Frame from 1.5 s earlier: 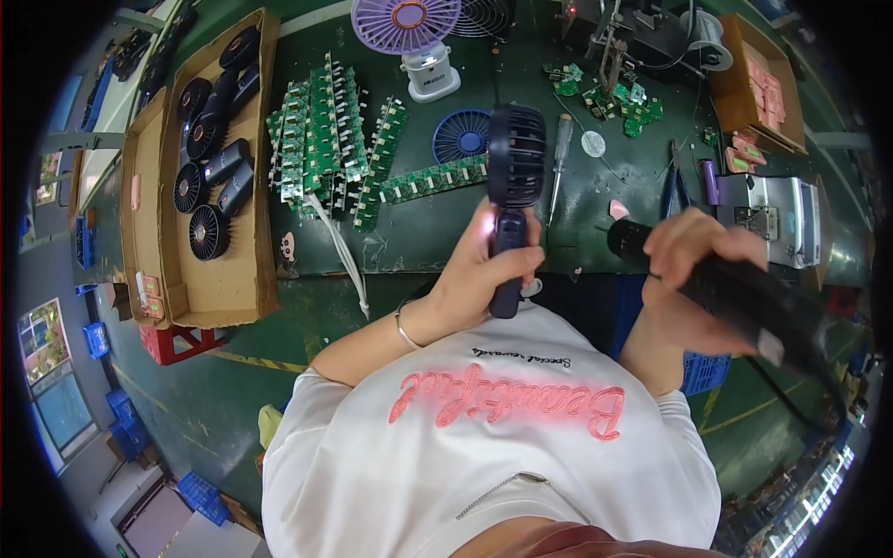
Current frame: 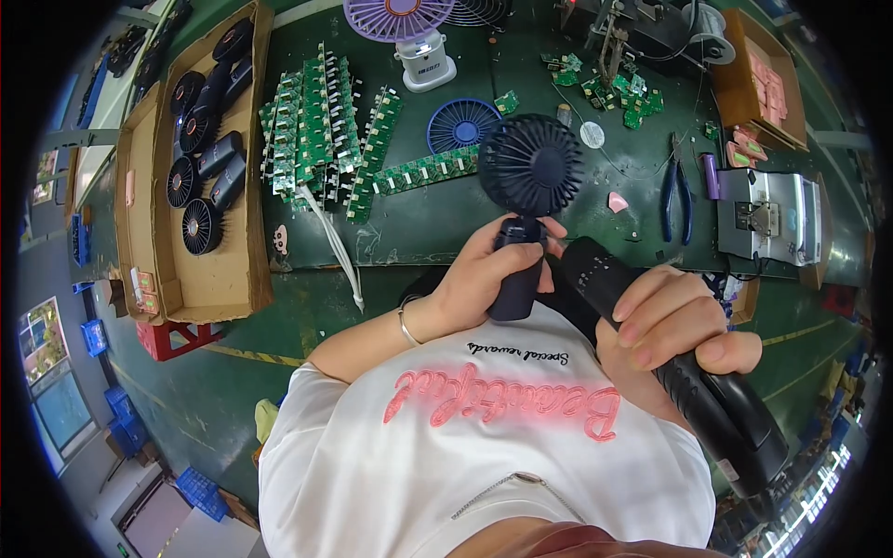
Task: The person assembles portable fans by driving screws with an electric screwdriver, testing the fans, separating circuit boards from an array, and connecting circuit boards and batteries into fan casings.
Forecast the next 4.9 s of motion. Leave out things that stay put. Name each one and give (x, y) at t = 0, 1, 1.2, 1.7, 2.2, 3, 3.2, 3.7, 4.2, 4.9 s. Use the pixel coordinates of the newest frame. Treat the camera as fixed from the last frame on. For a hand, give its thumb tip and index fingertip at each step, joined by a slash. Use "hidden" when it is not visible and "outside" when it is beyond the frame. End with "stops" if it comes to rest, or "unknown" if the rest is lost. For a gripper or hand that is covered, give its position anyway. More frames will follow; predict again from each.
navy handheld fan with green battery: (526, 209) (492, 212) (509, 208) (507, 211) (529, 198) (493, 189) (499, 192) (496, 202) (504, 208) (470, 197)
black electric screwdriver: (677, 360) (710, 357) (717, 341) (719, 206) (698, 197) stops
navy fan handle cover: hidden hidden hidden (546, 273) (546, 241) (584, 207) (596, 197) (618, 178) (630, 182) (630, 182)
left hand: (536, 254)/(556, 236) (533, 268)/(536, 230) (543, 255)/(553, 216) (544, 244)/(559, 208) (508, 208)/(547, 186) (521, 218)/(522, 197) (529, 220)/(531, 202) (497, 195)/(525, 200) (517, 212)/(531, 195) (475, 203)/(502, 184)
right hand: (724, 437)/(708, 356) (724, 409)/(709, 343) (741, 389)/(730, 307) (741, 225)/(728, 207) (535, 251)/(568, 206) (506, 251)/(532, 203) (512, 252)/(541, 206) (585, 208)/(615, 167) (527, 248)/(537, 206) (604, 204)/(602, 190)

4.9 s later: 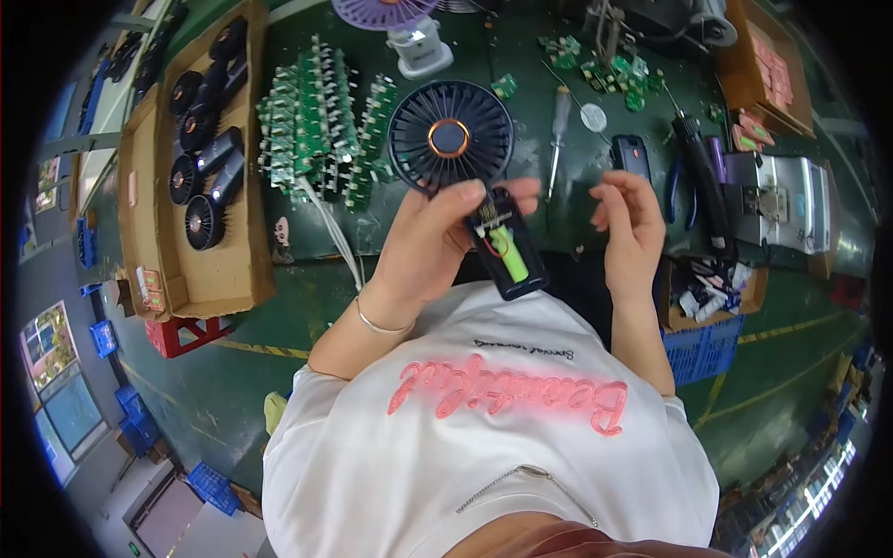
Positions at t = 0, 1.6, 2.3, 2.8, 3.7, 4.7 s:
navy handheld fan with green battery: (470, 184) (302, 11) stops
left hand: (474, 189)/(502, 170) outside outside outside outside outside/(621, 537)
right hand: (608, 190)/(606, 177) (583, 200)/(584, 196) (652, 199)/(655, 195) (651, 197)/(655, 193) (648, 196)/(659, 189) (634, 190)/(669, 178)

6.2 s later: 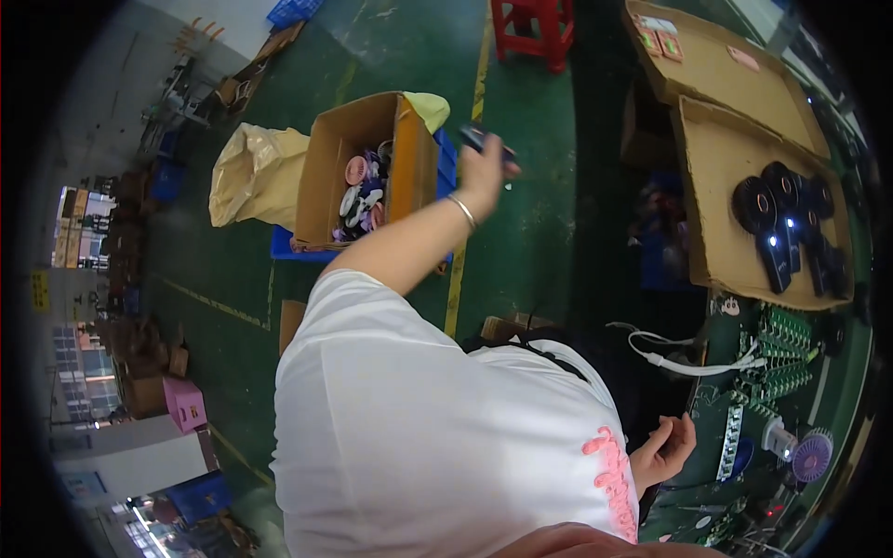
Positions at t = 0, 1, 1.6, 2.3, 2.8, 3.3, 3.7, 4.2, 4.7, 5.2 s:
green circuit board strip: (730, 442) (730, 442) (726, 444) (696, 465) (686, 439) (683, 434) (685, 433) (687, 429) stops
left hand: (494, 142)/(494, 148) (700, 421)/(714, 422) (726, 453)/(733, 443) (706, 469)/(707, 469) (693, 446)/(695, 444) stops
right hand: (671, 424)/(687, 414) (637, 470)/(643, 467) (625, 499)/(633, 499) (661, 524)/(670, 525) outside outside outside outside outside outside

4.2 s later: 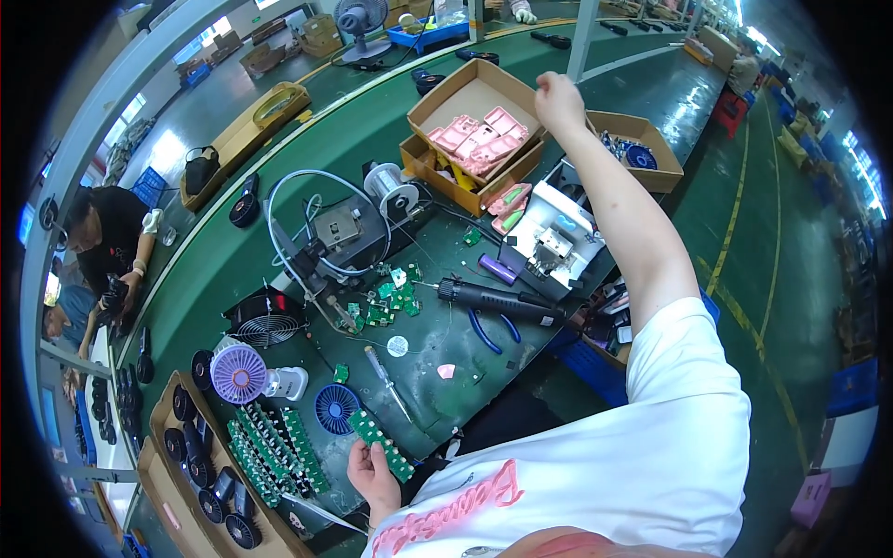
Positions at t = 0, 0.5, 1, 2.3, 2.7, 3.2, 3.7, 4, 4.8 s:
green circuit board strip: (380, 445) (379, 445) (376, 446) (520, 106) (524, 114) (505, 128) stops
green circuit board strip: hidden hidden hidden hidden hidden hidden hidden (298, 459) (445, 494)
left hand: (376, 444)/(374, 437) (376, 444)/(375, 437) (373, 445)/(374, 440) (373, 458)/(363, 441) (329, 462)/(315, 452) (328, 485)/(310, 493) (314, 488)/(313, 495) (308, 490)/(303, 494) (398, 449)/(415, 451)
right hand: (541, 90)/(539, 83) (511, 140)/(506, 130) (487, 156)/(486, 131) (531, 116)/(544, 115) (548, 117)/(550, 107) (491, 204)/(484, 189) (414, 344)/(413, 332) (422, 320)/(430, 324) (455, 397)/(448, 395)

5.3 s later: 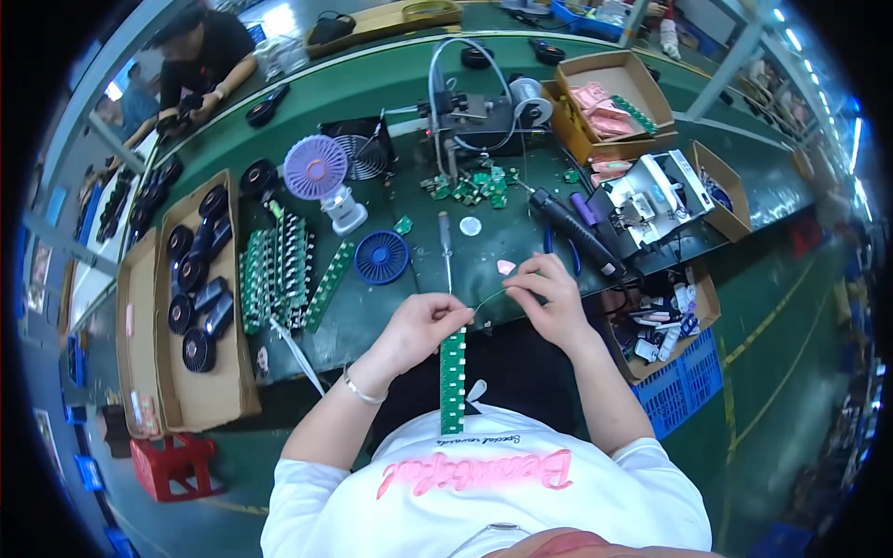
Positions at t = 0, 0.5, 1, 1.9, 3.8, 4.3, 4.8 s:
green circuit board strip: (453, 374) (466, 363) (494, 327) (513, 298) (550, 245) (560, 277) (536, 308)
thin solder wire: (490, 297) (491, 289) (517, 253) (505, 259) hidden hidden hidden
left hand: (469, 315)/(470, 323) (489, 299)/(486, 307) (511, 267)/(506, 275) (498, 263)/(495, 268) (521, 260)/(534, 254) (546, 285)/(550, 292) (531, 283)/(528, 291)
right hand: (514, 290)/(512, 284) (506, 285)/(497, 284) (529, 240)/(527, 243) (516, 252)/(521, 258) (595, 176)/(591, 180) (582, 173)/(566, 180) (510, 233)/(514, 235)

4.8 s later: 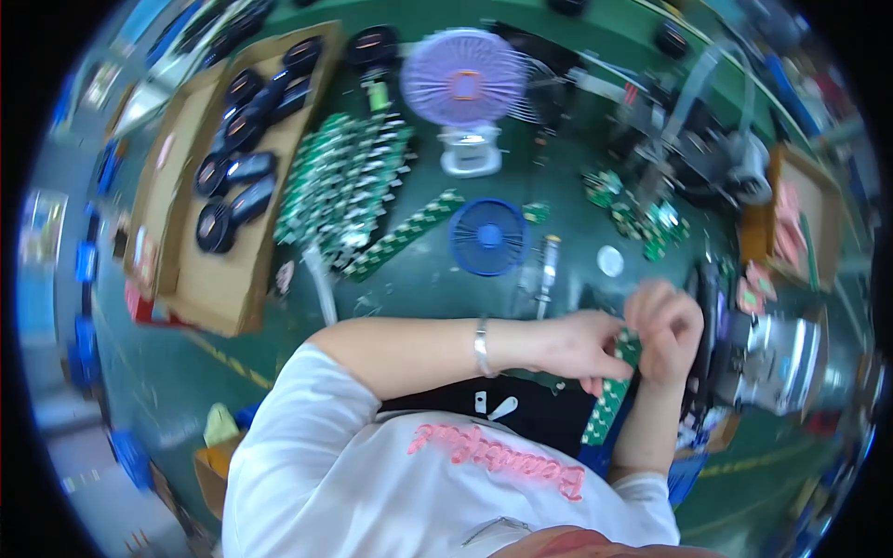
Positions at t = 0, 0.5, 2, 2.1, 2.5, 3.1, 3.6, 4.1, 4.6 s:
green circuit board strip: (613, 386) (619, 295) (598, 271) (601, 272) (619, 296) (491, 245) stops
thin solder wire: hidden (653, 279) (629, 297) (630, 295) hidden hidden hidden hidden hidden
navy handheld fan with copper ring: (230, 216) (230, 216) (230, 216) (230, 216) (230, 216) (230, 216) (231, 233) (247, 239) (247, 239)
navy handheld fan with copper ring: (254, 119) (254, 119) (254, 119) (254, 119) (254, 119) (254, 119) (254, 119) (271, 106) (200, 169)
left hand: (630, 371)/(619, 369) (621, 284)/(626, 290) (609, 275)/(611, 277) (608, 271)/(611, 273) (609, 282)/(611, 287) (381, 265)/(400, 244) (238, 214)/(236, 220) (286, 130)/(270, 73) (199, 193)/(169, 158)
right hand: (660, 331)/(656, 325) (660, 297)/(671, 289) (635, 312)/(644, 300) (637, 308)/(646, 298) (664, 278)/(667, 277) (602, 344)/(590, 351) (484, 354)/(482, 354) (488, 345)/(488, 346) (481, 356)/(481, 345)

